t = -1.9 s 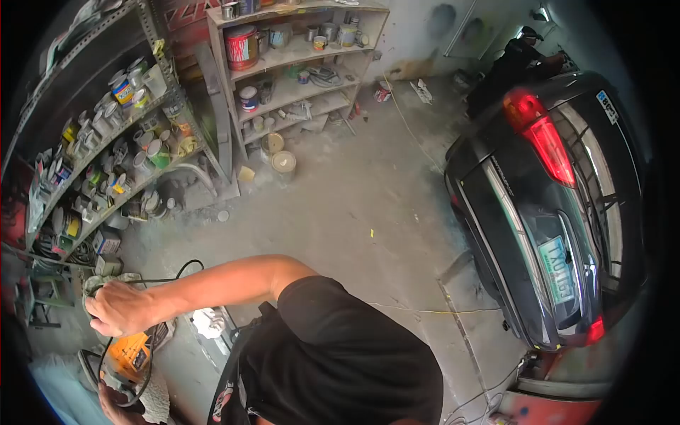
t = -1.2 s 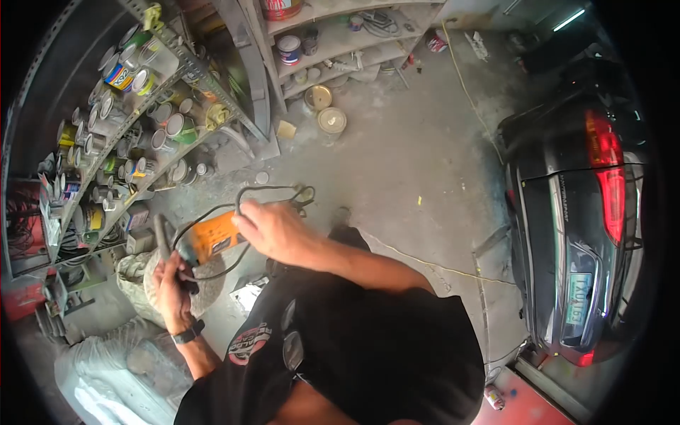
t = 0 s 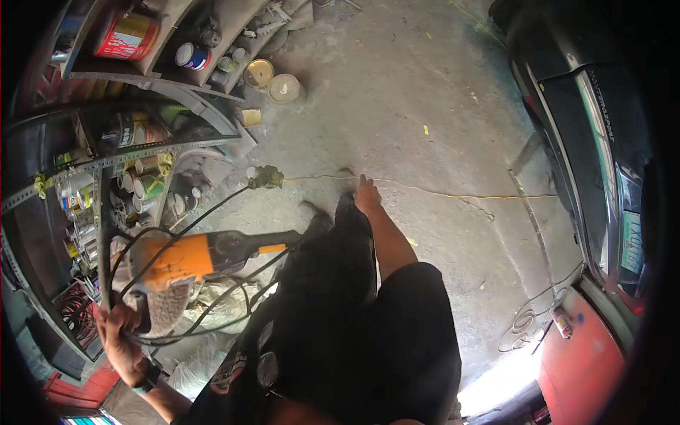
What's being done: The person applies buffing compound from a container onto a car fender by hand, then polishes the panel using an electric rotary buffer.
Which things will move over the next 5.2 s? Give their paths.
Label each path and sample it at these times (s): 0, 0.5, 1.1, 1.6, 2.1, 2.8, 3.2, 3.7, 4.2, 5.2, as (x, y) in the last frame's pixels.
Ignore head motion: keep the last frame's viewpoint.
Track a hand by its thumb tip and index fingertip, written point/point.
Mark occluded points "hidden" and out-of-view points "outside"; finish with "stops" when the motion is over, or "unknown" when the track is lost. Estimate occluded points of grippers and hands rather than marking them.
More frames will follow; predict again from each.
orange rotary buffer with wool pad: (178, 261) (119, 279) (211, 186) (294, 69) outside hidden hidden hidden hidden hidden
yellow extension cord with socket: (398, 185) (393, 193) (375, 308) (415, 231) (465, 184) (509, 106) outside outside outside hidden
left hand: (113, 309)/(116, 303) (45, 311)/(53, 317) (155, 173)/(156, 169) (229, 21)/(237, 20) outside unknown
right hand: (355, 195)/(362, 176) (363, 209)/(368, 203) (294, 311)/(289, 316) (331, 267)/(321, 273) (393, 162)/(396, 170) (452, 8)/(450, 13) outside outside unknown

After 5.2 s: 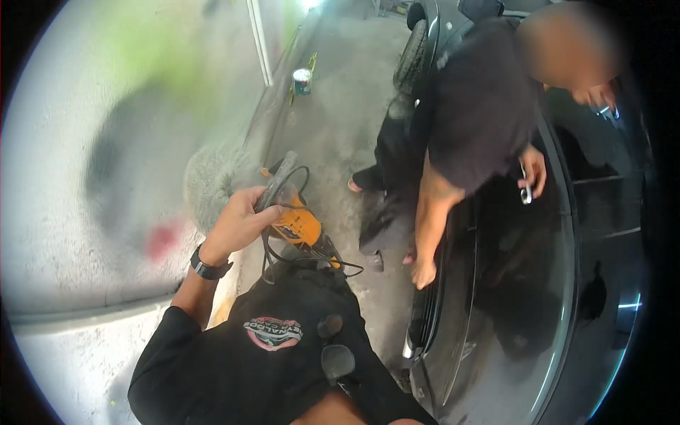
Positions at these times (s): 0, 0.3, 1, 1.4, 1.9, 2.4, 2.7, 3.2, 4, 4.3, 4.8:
orange rotary buffer with wool pad: (293, 223) (314, 160) (361, 40) (384, 61) (396, 64) (394, 75) (397, 86) (419, 91) (409, 100) (397, 79) (379, 53)
yellow extension cord with socket: (356, 285) (355, 236) (362, 157) (362, 213) (339, 215) (355, 241) (364, 234) (363, 247) (361, 203) (387, 155) (387, 127)
left hand: (280, 209)/(280, 210) (308, 138)/(307, 144) (365, 35)/(363, 39) (381, 44)/(379, 45) (396, 48)/(394, 48) (399, 59)/(397, 57) (402, 70)/(399, 68) (417, 100)/(414, 97) (419, 101)/(415, 98) (397, 71)/(393, 72) (382, 50)/(377, 52)
right hand: (374, 290)/(375, 294) (378, 257)/(379, 261) (383, 205)/(382, 210) (355, 221)/(352, 225) (332, 221)/(327, 222) (350, 218)/(348, 222) (366, 216)/(363, 217) (368, 226)/(367, 227) (370, 173)/(367, 174) (379, 163)/(375, 170) (377, 158)/(374, 164)

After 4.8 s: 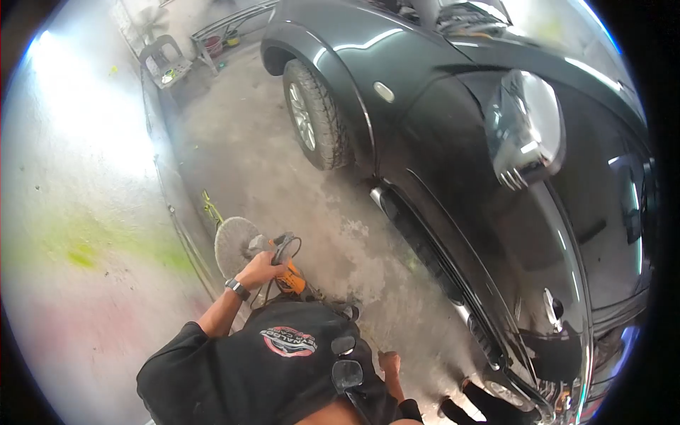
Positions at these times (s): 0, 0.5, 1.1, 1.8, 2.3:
orange rotary buffer with wool pad: (287, 277) (264, 227) (234, 166) (197, 92) (189, 83)
yellow extension cord with socket: (358, 303) (328, 260) (322, 237) (270, 170) (247, 127)
left hand: (284, 268)/(278, 270) (261, 218)/(255, 221) (221, 155)/(219, 161) (190, 88)/(191, 92) (179, 79)/(176, 84)
right hand: (379, 352)/(381, 359) (370, 319)/(371, 329) (346, 270)/(349, 277) (281, 192)/(288, 200) (259, 150)/(268, 153)

